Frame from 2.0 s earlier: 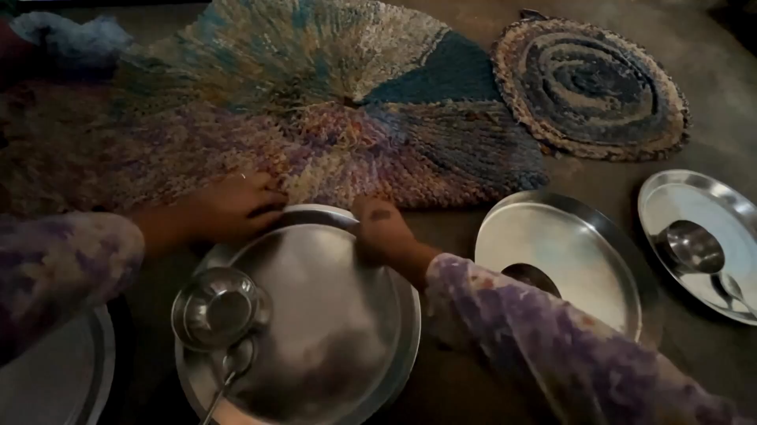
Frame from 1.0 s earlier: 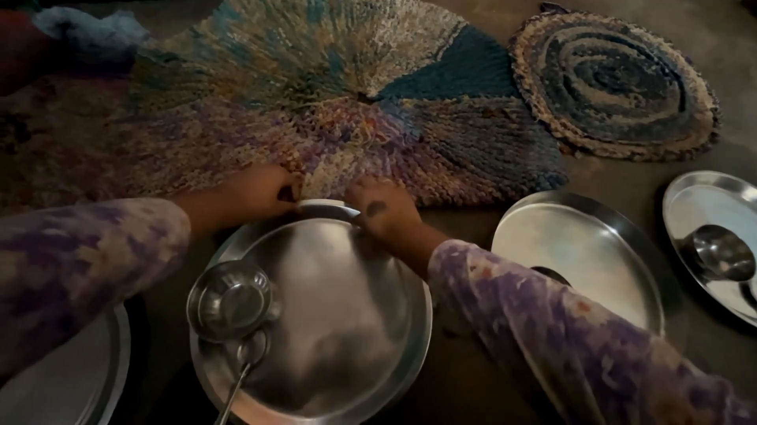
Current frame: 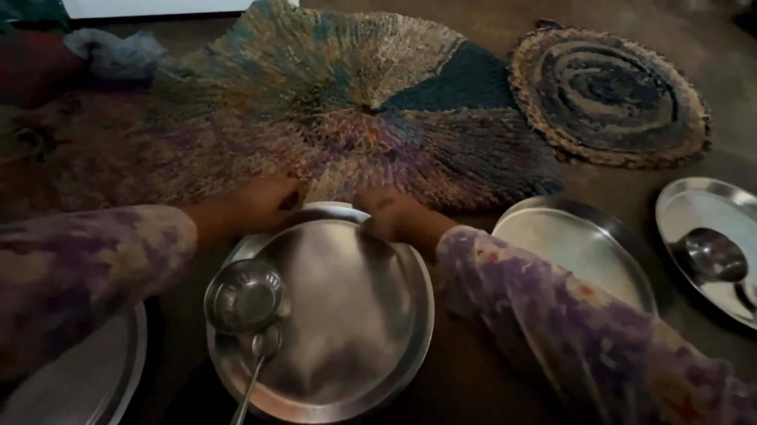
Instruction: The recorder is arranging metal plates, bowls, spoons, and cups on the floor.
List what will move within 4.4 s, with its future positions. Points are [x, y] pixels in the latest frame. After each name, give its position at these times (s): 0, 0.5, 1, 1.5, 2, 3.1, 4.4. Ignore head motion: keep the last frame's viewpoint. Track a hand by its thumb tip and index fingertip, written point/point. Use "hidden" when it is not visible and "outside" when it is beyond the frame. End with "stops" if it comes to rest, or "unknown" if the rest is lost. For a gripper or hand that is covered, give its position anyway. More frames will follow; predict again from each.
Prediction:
large steel plate with bowl and spoon: [321, 313] [321, 313] [321, 313] [321, 313] [321, 313] [324, 354] [366, 289]
left hand: [313, 218]/[295, 205] [267, 236]/[271, 205] [245, 221]/[255, 186] [219, 251]/[255, 230] [249, 217]/[253, 197] [251, 223]/[263, 197] [271, 207]/[274, 197]
right hand: [363, 227]/[358, 213] [373, 246]/[369, 217] [372, 239]/[372, 203] [364, 227]/[367, 204] [370, 239]/[371, 206] [402, 247]/[390, 222] [385, 241]/[382, 216]

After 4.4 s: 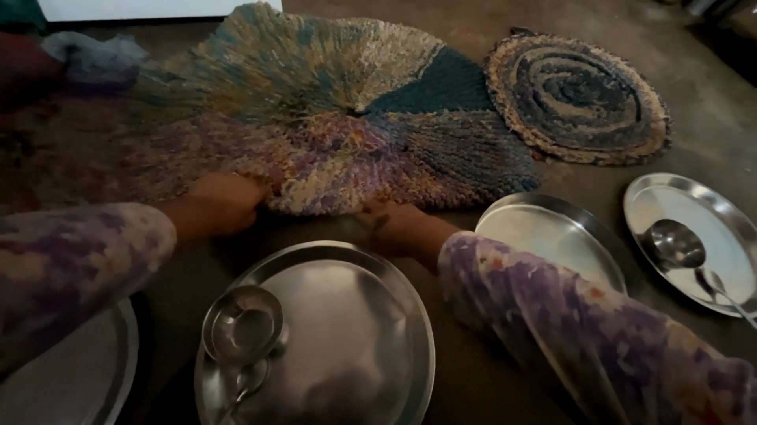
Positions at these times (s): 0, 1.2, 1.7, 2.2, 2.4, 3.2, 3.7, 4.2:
large multicolored woven mat: [339, 114] [353, 107] [318, 100] [311, 94] [312, 88] [311, 94] [316, 104] [319, 106]
left hand: [247, 214]/[249, 204] [291, 181]/[291, 173] [261, 120]/[252, 86] [251, 71]/[222, 35] [256, 59]/[227, 32] [234, 69]/[199, 42] [199, 37]/[170, 13] [166, 17]/[170, 15]
right hand: [364, 242]/[359, 217] [365, 117]/[348, 87] [338, 87]/[316, 59] [312, 58]/[316, 33] [311, 37]/[316, 18] [329, 51]/[337, 25] [352, 35]/[357, 23] [349, 17]/[366, 25]

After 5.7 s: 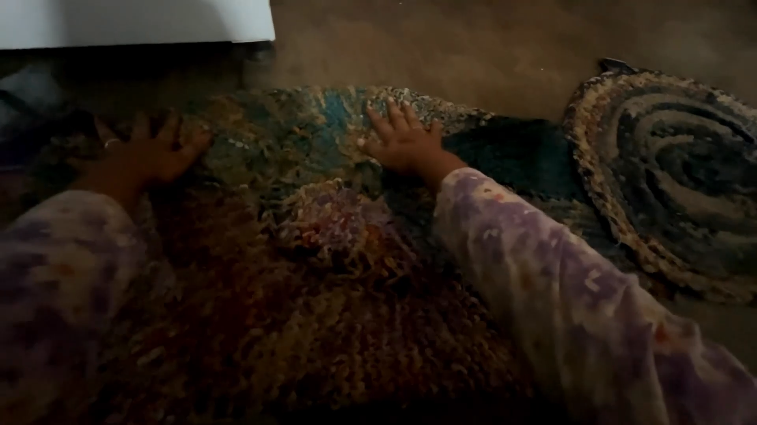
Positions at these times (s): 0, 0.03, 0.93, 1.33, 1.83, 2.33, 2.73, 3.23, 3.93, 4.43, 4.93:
large multicolored woven mat: [331, 230] [333, 231] [345, 214] [338, 202] [341, 206] [347, 230] [356, 214] [361, 224] [362, 223] [401, 279] [430, 305]
left hand: [213, 143]/[181, 114] [213, 142]/[182, 113] [212, 124]/[163, 93] [209, 117]/[163, 80] [222, 167]/[193, 124] [254, 217]/[223, 172] [303, 243]/[257, 188] [307, 235]/[256, 185] [285, 247]/[261, 206] outside/[323, 360] [277, 386]/[278, 361]
right hand: [361, 145]/[374, 108] [361, 144]/[374, 107] [360, 120]/[372, 87] [366, 124]/[365, 87] [385, 123]/[394, 99] [341, 179]/[367, 135] [364, 219]/[378, 156] [364, 212]/[378, 148] [378, 233]/[386, 178] [429, 352]/[434, 282] outside/[460, 390]

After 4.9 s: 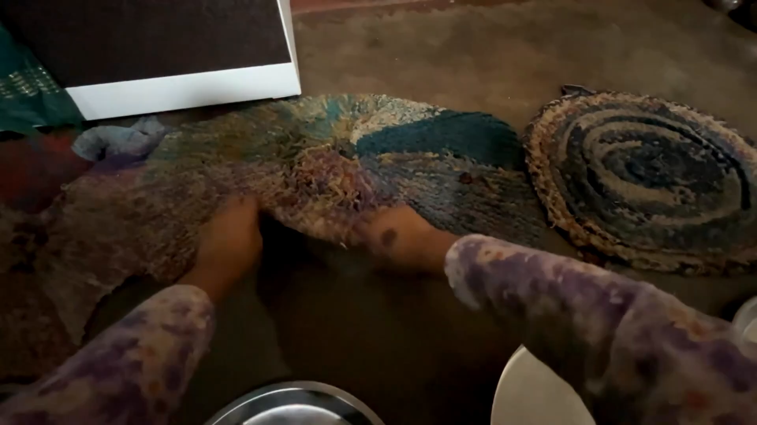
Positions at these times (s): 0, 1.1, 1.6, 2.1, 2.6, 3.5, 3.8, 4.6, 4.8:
large multicolored woven mat: [337, 175] [321, 152] [324, 154] [317, 167] [315, 167] [306, 164] [305, 168] [316, 201] [324, 212]
left hand: [250, 222]/[252, 212] [251, 198]/[253, 183] [241, 184]/[245, 174] [247, 178]/[245, 189] [277, 225]/[256, 196] [226, 210]/[232, 188] [230, 219]/[242, 200] [200, 256]/[214, 225] [181, 294]/[207, 284]
right hand: [368, 249]/[359, 230] [358, 218]/[353, 172] [375, 191]/[369, 175] [289, 265]/[276, 180] [281, 212]/[279, 187] [294, 203]/[287, 183] [321, 196]/[310, 182] [328, 286]/[321, 224] [347, 329]/[327, 286]

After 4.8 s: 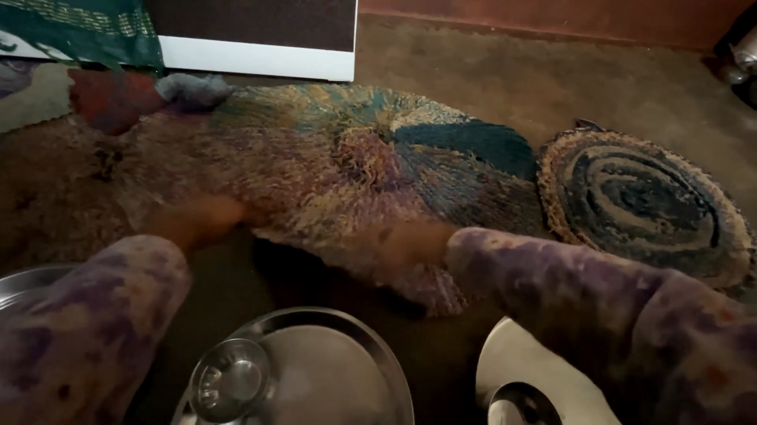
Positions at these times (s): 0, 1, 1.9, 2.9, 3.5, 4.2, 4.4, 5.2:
large multicolored woven mat: [373, 177] [374, 181] [347, 184] [319, 171] [318, 172] [327, 179] [317, 178] [320, 168]
left hand: [237, 225]/[257, 223] [351, 294]/[364, 272] [268, 271]/[283, 258] [242, 294]/[270, 277] [226, 293]/[247, 268] [239, 333]/[252, 311] [223, 351]/[238, 322] [225, 304]/[232, 258]
right hand: [378, 276]/[363, 242] [445, 266]/[420, 255] [397, 278]/[383, 264] [281, 283]/[283, 279] [301, 284]/[297, 281] [337, 304]/[346, 301] [322, 314]/[347, 304] [324, 285]/[324, 267]

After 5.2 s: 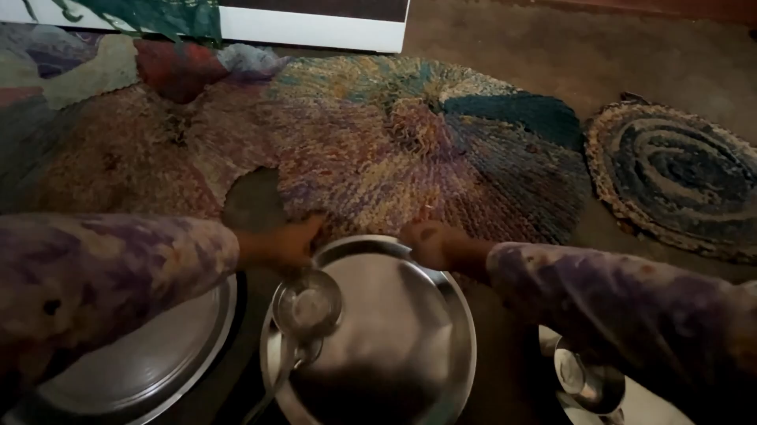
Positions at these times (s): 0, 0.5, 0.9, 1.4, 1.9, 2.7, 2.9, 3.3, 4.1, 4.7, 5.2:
left hand: [319, 269]/[321, 227] [319, 271]/[323, 252] [311, 274]/[333, 241] [320, 275]/[339, 243] [330, 281]/[345, 252] [306, 305]/[335, 294] [312, 300]/[340, 287] [327, 290]/[333, 272] [491, 269]/[482, 256] [638, 336]/[631, 322] [639, 351]/[636, 339]
right hand: [408, 257]/[406, 241] [409, 269]/[396, 248] [389, 287]/[381, 240] [384, 283]/[372, 243] [388, 300]/[366, 262] [389, 293]/[355, 270] [381, 292]/[354, 271] [385, 296]/[355, 267] [486, 266]/[489, 271] outside/[663, 391] outside

